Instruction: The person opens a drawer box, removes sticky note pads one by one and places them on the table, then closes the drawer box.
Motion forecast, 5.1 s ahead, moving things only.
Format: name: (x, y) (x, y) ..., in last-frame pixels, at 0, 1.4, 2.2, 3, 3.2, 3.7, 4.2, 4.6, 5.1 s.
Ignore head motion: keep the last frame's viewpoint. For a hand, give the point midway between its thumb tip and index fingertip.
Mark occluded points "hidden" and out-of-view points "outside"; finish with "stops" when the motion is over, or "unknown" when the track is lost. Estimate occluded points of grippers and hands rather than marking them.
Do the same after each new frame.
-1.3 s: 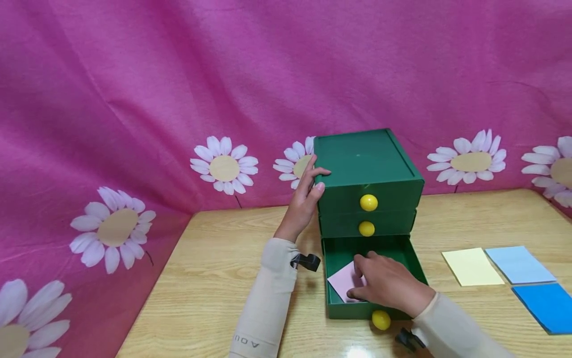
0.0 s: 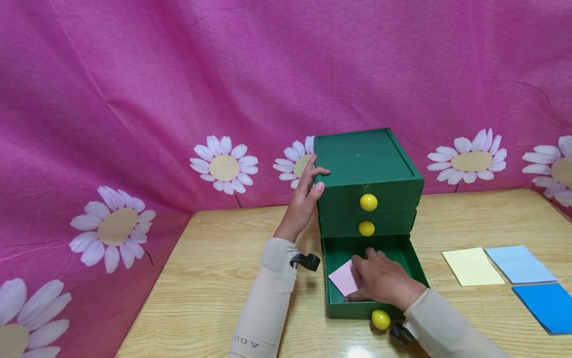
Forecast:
pink sticky note pad: (349, 277) (351, 266) (351, 265) (352, 266) (356, 265) (364, 263) (379, 260) (394, 260) (418, 262)
right hand: (353, 285) (355, 272) (353, 263) (356, 265) (358, 266) (369, 272) (379, 263) (393, 262) (417, 263)

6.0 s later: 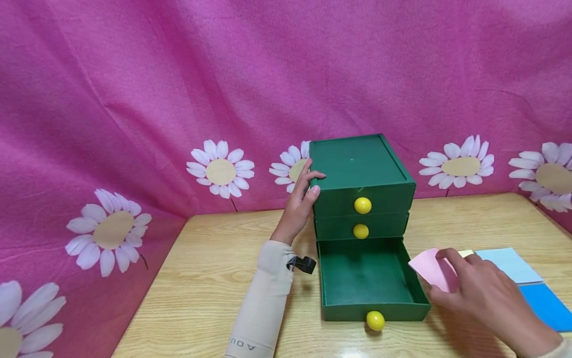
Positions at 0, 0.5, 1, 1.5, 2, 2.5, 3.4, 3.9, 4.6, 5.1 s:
pink sticky note pad: (434, 270) (445, 277) (455, 286) (469, 294) (475, 302) (481, 306) (485, 308) (484, 308) (490, 308) (490, 308)
right hand: (432, 269) (444, 276) (453, 285) (465, 298) (470, 305) (473, 309) (476, 313) (476, 311) (454, 284) (419, 263)

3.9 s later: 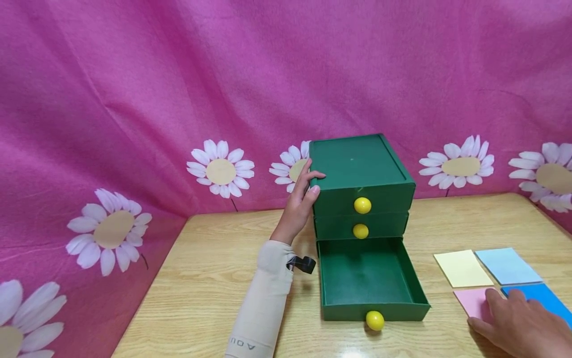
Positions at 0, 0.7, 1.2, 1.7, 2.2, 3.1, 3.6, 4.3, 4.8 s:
right hand: (475, 311) (453, 284) (418, 263) (393, 266) (376, 292) (365, 326) (366, 331) (368, 326) (366, 313)

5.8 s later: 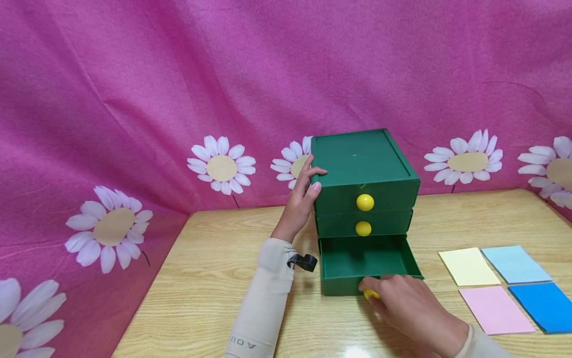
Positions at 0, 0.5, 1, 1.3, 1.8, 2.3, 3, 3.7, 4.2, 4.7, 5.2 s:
green drawer with yellow knob: (368, 268) (367, 264) (367, 262) (365, 258) (364, 255) (364, 252) (362, 250) (362, 248) stops
right hand: (366, 294) (365, 289) (364, 281) (362, 275) (361, 270) (360, 264) (358, 258) (358, 255) (357, 252) stops

